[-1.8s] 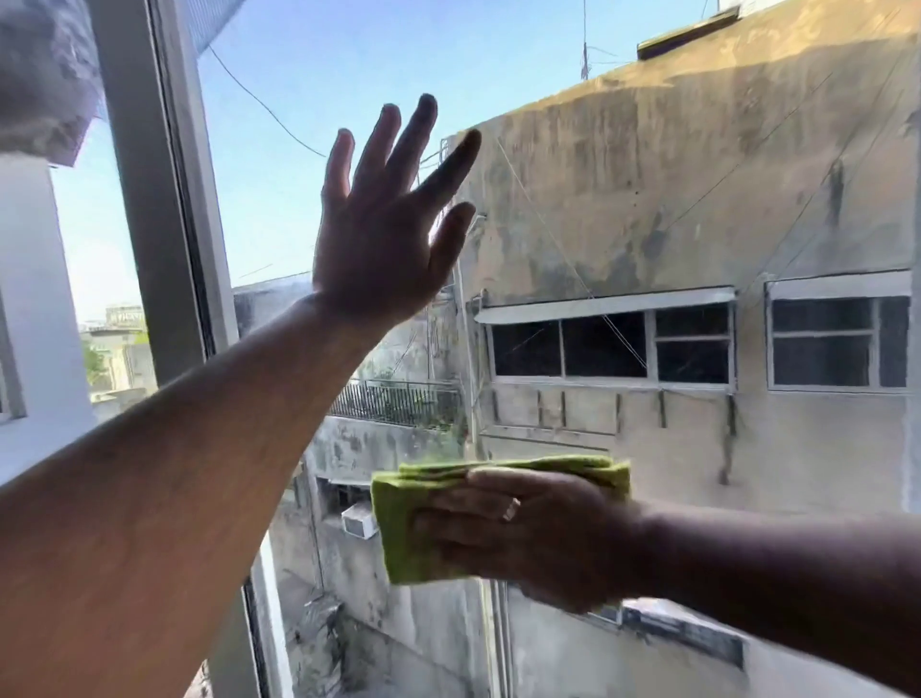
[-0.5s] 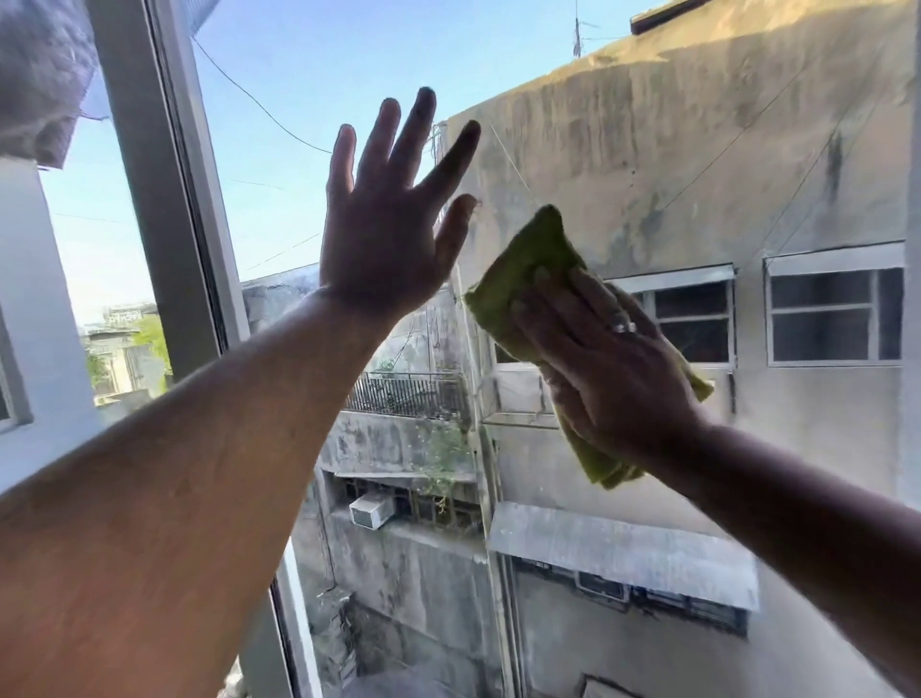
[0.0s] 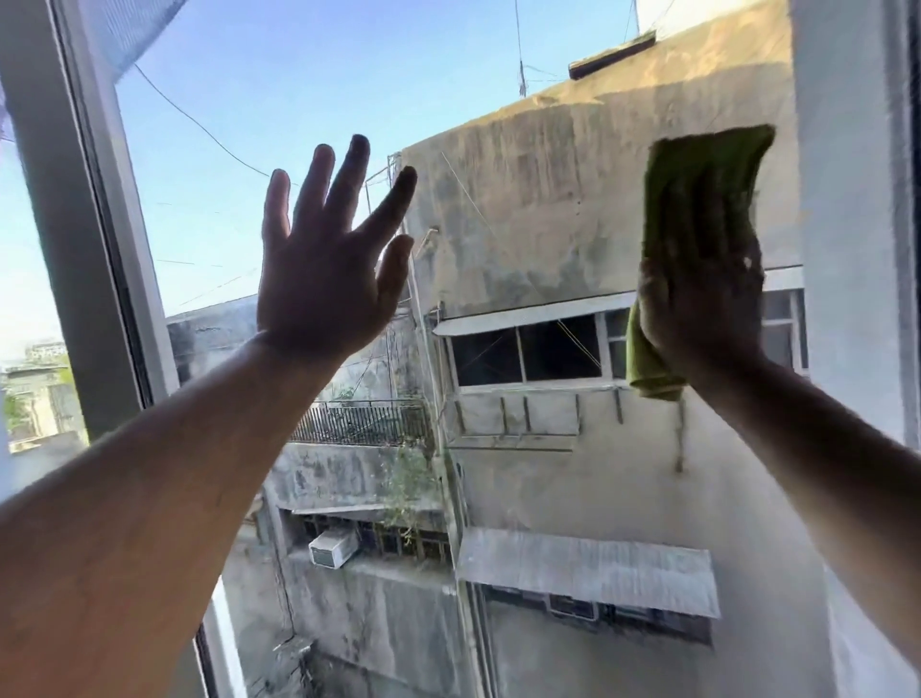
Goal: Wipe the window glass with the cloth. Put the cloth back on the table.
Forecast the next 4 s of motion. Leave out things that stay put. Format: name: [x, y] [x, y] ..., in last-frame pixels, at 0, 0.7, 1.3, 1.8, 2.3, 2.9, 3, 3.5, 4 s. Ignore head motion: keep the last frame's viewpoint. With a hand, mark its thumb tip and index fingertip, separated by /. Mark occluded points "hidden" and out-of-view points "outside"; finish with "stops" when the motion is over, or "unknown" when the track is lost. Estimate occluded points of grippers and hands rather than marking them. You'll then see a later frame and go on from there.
green folded cloth: [694, 259] [612, 335] [694, 226] [740, 267] [596, 256] [512, 560] [514, 565] [400, 661] hidden
left hand: [396, 234]/[397, 170] [398, 232]/[393, 166] [396, 234]/[394, 171] [392, 236]/[391, 175] [389, 240]/[388, 181] [383, 396]/[372, 361] [407, 518]/[380, 487] [328, 663]/[351, 624] unknown
right hand: [659, 251]/[688, 180] [560, 334]/[599, 266] [657, 227]/[681, 143] [719, 288]/[712, 204] [592, 286]/[524, 228] [525, 604]/[456, 578] [522, 608]/[455, 572] [447, 668]/[468, 602] unknown

